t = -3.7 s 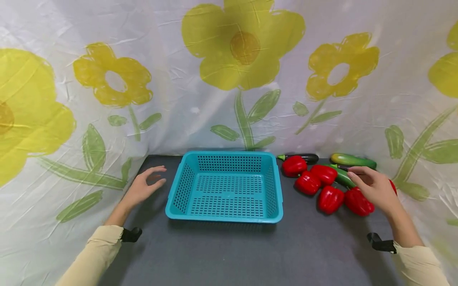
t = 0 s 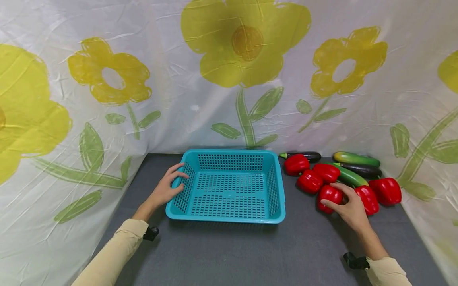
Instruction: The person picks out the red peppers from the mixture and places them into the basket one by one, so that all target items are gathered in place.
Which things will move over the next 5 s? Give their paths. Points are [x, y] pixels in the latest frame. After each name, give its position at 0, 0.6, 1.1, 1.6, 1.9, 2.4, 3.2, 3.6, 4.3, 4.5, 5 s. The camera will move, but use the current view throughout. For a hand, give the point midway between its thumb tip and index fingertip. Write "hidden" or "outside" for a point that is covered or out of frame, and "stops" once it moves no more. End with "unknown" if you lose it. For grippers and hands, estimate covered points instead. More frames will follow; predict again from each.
red bell pepper: [330, 199] [329, 199] [330, 198] [332, 193] [332, 190] [330, 186] [309, 177] [299, 171] [278, 160] [272, 158] [255, 156]
right hand: [317, 191] [317, 191] [319, 192] [322, 188] [323, 185] [321, 180] [302, 170] [291, 164] [273, 154] [267, 153] [250, 150]

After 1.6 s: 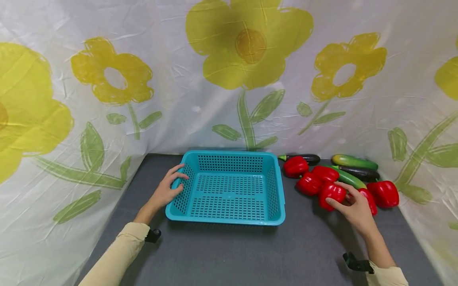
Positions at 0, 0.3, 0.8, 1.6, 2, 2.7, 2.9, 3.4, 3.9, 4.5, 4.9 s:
red bell pepper: [331, 195] [332, 192] [329, 188] [309, 179] [300, 173] [279, 162] [273, 159] [256, 158] [245, 158] [236, 161] [228, 164]
right hand: [321, 190] [322, 187] [320, 182] [302, 171] [292, 166] [273, 156] [268, 154] [251, 152] [241, 151] [233, 153] [224, 156]

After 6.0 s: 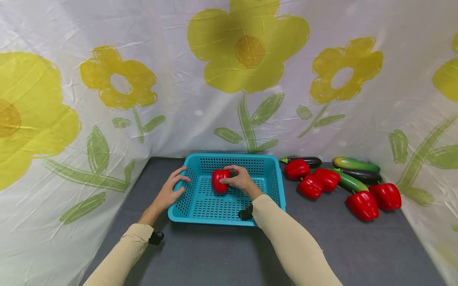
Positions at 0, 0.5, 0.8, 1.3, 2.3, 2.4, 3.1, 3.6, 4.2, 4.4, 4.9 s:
right hand: [215, 174] [214, 174] [214, 174] [215, 172] [232, 161] [235, 160] [251, 163] [266, 165] [291, 169] [298, 170] [313, 174]

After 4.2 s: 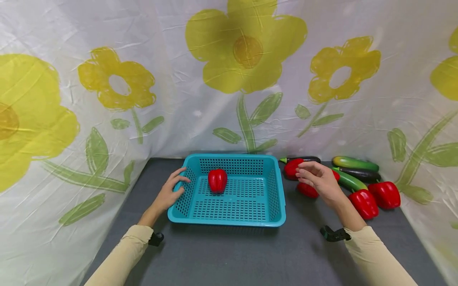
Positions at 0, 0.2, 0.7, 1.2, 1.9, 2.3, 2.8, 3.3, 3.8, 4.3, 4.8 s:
right hand: [290, 169] [297, 170] [312, 174] [307, 178] [302, 178] [300, 180] [300, 181] [300, 181] [300, 181] [301, 180] [303, 179]

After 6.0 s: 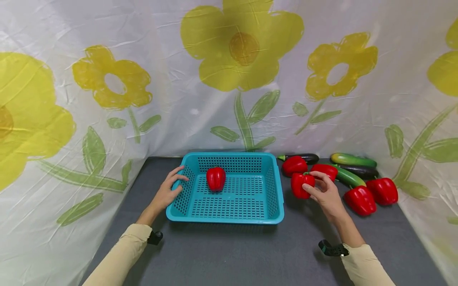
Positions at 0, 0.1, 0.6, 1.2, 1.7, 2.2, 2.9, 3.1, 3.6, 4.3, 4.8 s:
red bell pepper: [303, 185] [303, 184] [298, 178] [289, 171] [271, 164] [258, 165] [242, 165] [239, 165] [236, 167] [235, 173] [235, 175]
right hand: [298, 178] [298, 177] [294, 172] [284, 165] [268, 160] [254, 160] [238, 159] [235, 159] [231, 161] [229, 166] [229, 168]

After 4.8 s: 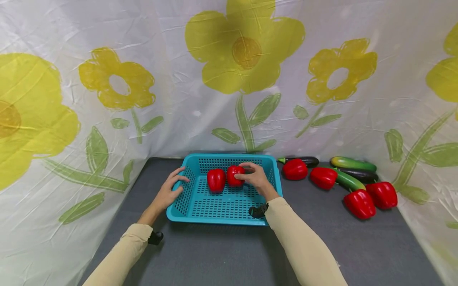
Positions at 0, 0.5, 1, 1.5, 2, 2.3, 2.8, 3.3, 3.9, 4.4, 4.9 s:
right hand: [230, 170] [229, 172] [228, 172] [231, 169] [236, 166] [239, 164] [249, 162] [263, 163] [283, 171] [293, 175] [298, 171]

